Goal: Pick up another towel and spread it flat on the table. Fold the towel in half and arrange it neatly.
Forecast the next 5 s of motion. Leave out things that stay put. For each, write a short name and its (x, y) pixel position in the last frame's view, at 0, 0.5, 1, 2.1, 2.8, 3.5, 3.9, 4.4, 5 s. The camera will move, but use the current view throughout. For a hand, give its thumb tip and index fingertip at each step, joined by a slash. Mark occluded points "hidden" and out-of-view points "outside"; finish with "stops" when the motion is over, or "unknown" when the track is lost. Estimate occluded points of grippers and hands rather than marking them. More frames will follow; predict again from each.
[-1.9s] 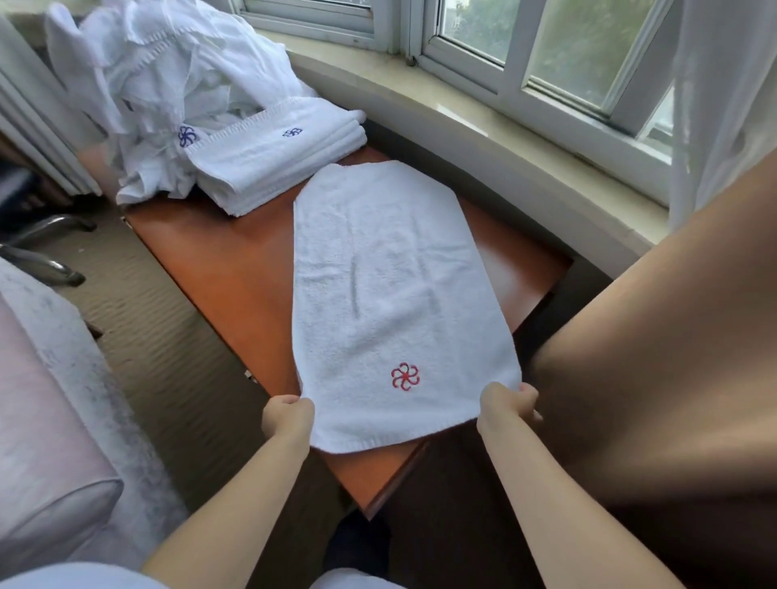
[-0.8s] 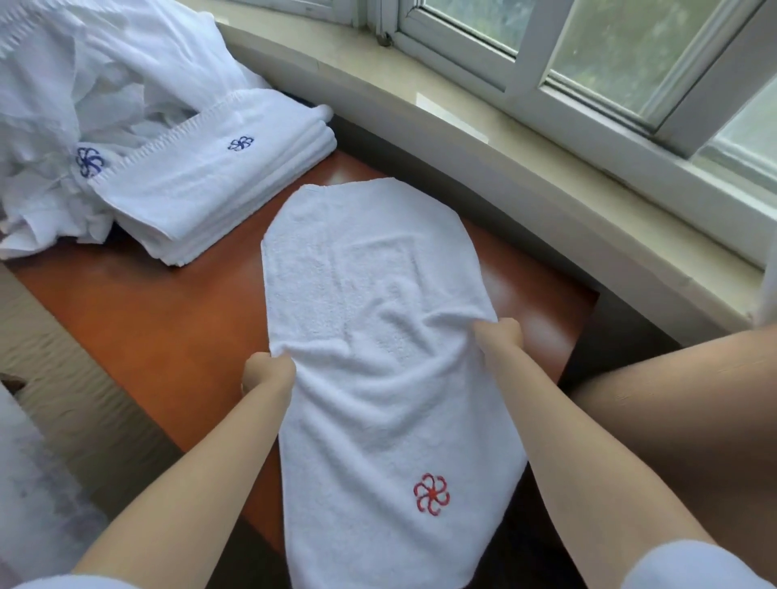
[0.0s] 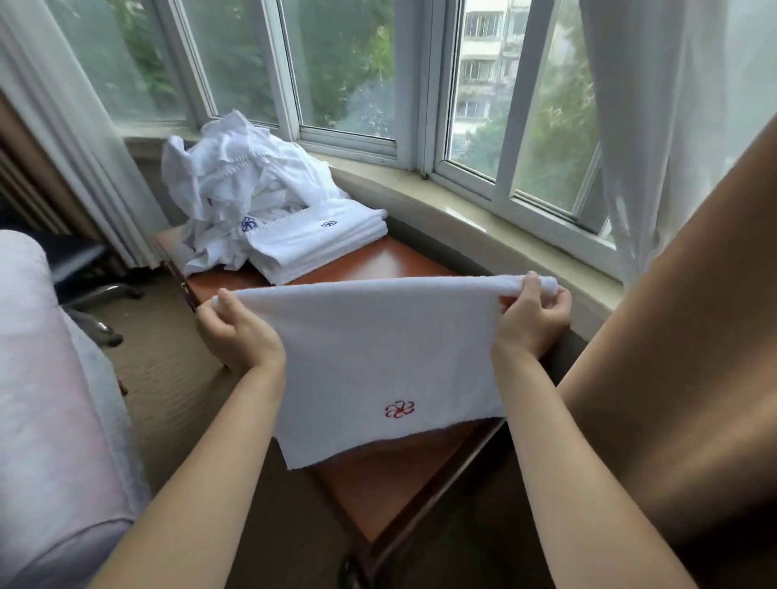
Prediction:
white towel with red flower logo: (388, 358) (369, 345) (374, 361) (370, 371) (374, 405) (373, 408) (372, 382) stops
left hand: (215, 296)/(226, 306) (285, 277)/(264, 271) (329, 335)/(332, 323) (287, 408)/(282, 413) (271, 444)/(264, 460) (307, 348)/(302, 351) (301, 311)/(298, 321) (328, 344)/(327, 330) (344, 408)/(342, 395)
right hand: (535, 276)/(533, 285) (434, 272)/(463, 264) (409, 334)/(418, 324) (462, 414)/(467, 418) (478, 442)/(487, 451) (454, 343)/(453, 349) (462, 320)/(466, 324) (383, 344)/(393, 334) (385, 411)/(391, 399)

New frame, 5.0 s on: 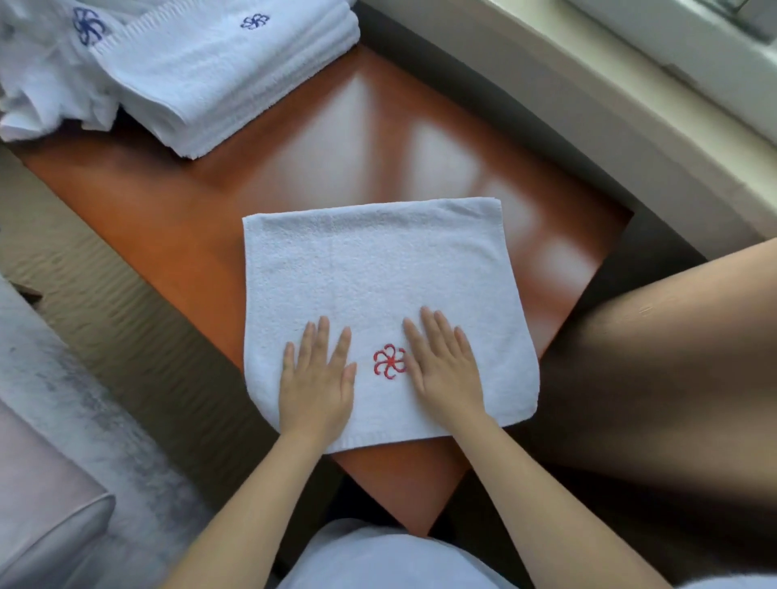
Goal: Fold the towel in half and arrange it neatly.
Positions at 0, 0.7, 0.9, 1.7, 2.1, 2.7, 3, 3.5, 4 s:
white towel with red flower logo: (384, 318) (391, 327) (389, 325) (385, 303) (377, 270) (383, 307) (398, 282) (397, 297) (358, 293)
left hand: (351, 364)/(340, 335) (279, 296)/(272, 308) (275, 284)/(270, 290) (259, 306)/(262, 321) (256, 253)/(249, 248) (253, 312)/(246, 315) (195, 225)/(181, 220) (301, 321)/(282, 328) (235, 292)/(236, 290)
right hand: (407, 359)/(409, 332) (501, 280)/(509, 289) (490, 264)/(499, 265) (510, 280)/(508, 298) (498, 249)/(506, 248) (499, 309)/(509, 316) (564, 216)/(554, 220) (501, 269)/(532, 262) (453, 231)/(455, 224)

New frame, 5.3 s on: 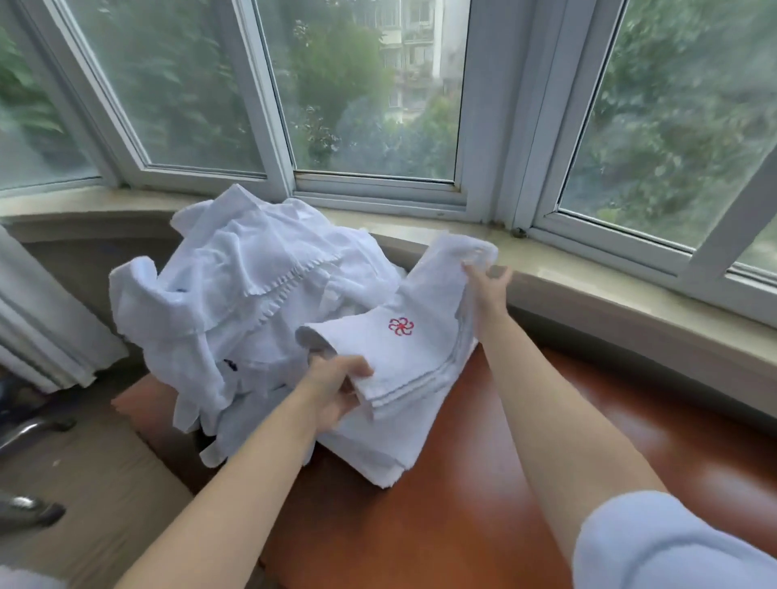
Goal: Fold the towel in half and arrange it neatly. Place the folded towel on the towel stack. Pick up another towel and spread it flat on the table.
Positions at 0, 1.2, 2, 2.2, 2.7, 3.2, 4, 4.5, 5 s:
white towel with red flower logo: (410, 334) (459, 343) (445, 363) (443, 358) (445, 359) (437, 365) (429, 341) stops
white towel with blue flower logo: hidden (224, 265) (224, 265) (224, 265) (224, 265) (224, 265) (219, 297) (188, 291) (141, 300)
left hand: (377, 372)/(361, 350) (350, 314)/(363, 314) (343, 385)/(346, 390) (338, 376)/(343, 368) (359, 370)/(376, 364) (338, 406)/(357, 379) (221, 227)/(251, 230) (192, 268)/(211, 254) (142, 224)/(139, 216)
right hand: (459, 265)/(501, 269) (421, 343)/(438, 337) (383, 411)/(398, 425) (393, 409)/(398, 422) (378, 412)/(427, 400) (359, 417)/(417, 405) (218, 272)/(265, 284) (201, 272)/(204, 266) (170, 272)/(215, 264)

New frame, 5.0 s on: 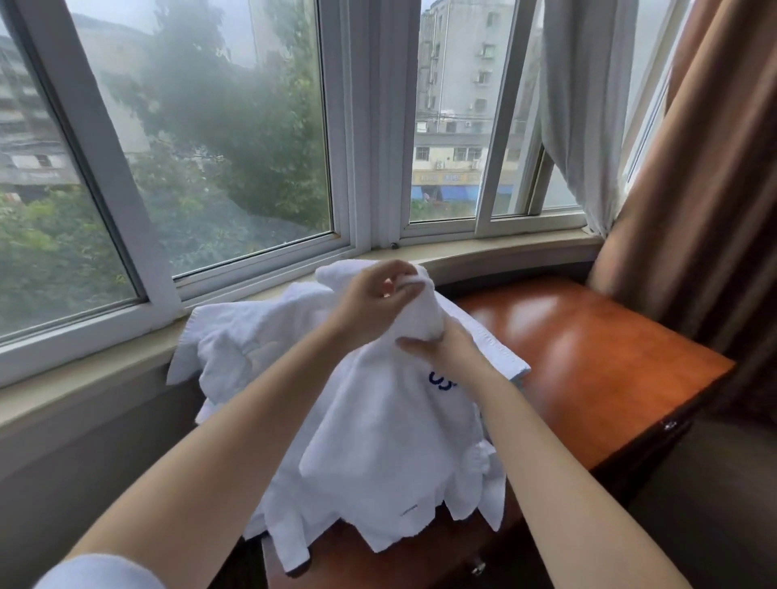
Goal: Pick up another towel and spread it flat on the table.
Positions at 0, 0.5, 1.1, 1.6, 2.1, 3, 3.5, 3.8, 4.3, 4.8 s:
white towel with blue flower logo: (388, 389) (503, 337) (595, 316) (621, 307) (682, 308) (651, 297) (676, 289) (674, 290) (628, 253) (563, 331)
left hand: (417, 282)/(415, 276) (496, 313)/(457, 263) (579, 290)/(581, 297) (593, 279)/(594, 285) (654, 284)/(654, 290) (637, 291)/(639, 295) (689, 255)/(679, 269) (686, 271)/(691, 270) (643, 222)/(637, 238) (603, 346)/(601, 370)
right hand: (398, 338)/(416, 309) (569, 296)/(566, 296) (617, 278)/(604, 279) (640, 272)/(625, 281) (704, 276)/(685, 277) (662, 270)/(646, 269) (669, 271)/(645, 266) (669, 268)/(658, 260) (635, 233)/(643, 225) (598, 314)/(584, 316)

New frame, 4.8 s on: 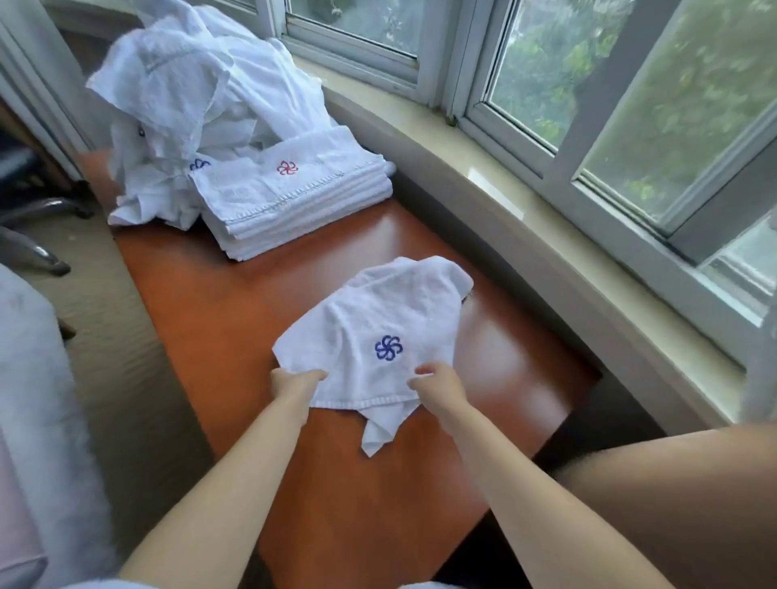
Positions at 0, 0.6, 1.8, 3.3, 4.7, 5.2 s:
white towel with blue flower logo: (379, 340) (379, 325) (359, 335) (356, 347) (371, 372) (373, 369)
left hand: (331, 373)/(301, 375) (264, 299)/(257, 299) (281, 410)/(263, 421) (285, 410)/(286, 412) (310, 481)/(308, 493) (327, 457)/(332, 461)
right hand: (412, 385)/(414, 371) (486, 269)/(480, 285) (452, 327)/(450, 327) (443, 322)/(439, 325) (488, 404)/(482, 401) (468, 403)/(462, 392)

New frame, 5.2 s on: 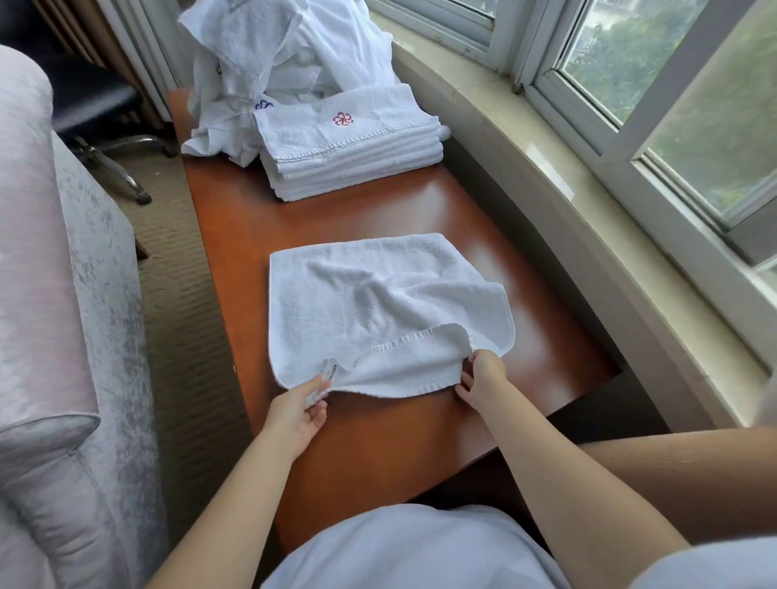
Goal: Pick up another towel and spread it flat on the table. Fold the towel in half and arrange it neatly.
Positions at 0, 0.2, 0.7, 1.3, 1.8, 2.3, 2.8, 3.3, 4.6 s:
white towel with blue flower logo: (384, 312) (377, 308) (365, 309) (379, 331) (386, 328) (393, 333) (387, 330) (379, 248) (402, 225)
left hand: (327, 379)/(331, 383) (308, 374)/(315, 377) (295, 384)/(301, 384) (264, 395)/(269, 407) (272, 403)/(269, 397) (296, 396)/(283, 409) (313, 388)/(317, 400) (199, 208)/(207, 214) (122, 133)/(110, 153)
right hand: (470, 364)/(468, 354) (454, 336)/(448, 333) (430, 352)/(430, 345) (519, 361)/(520, 370) (543, 354)/(537, 361) (514, 373)/(531, 381) (500, 343)/(503, 342) (553, 204)/(550, 209) (655, 101)/(645, 115)

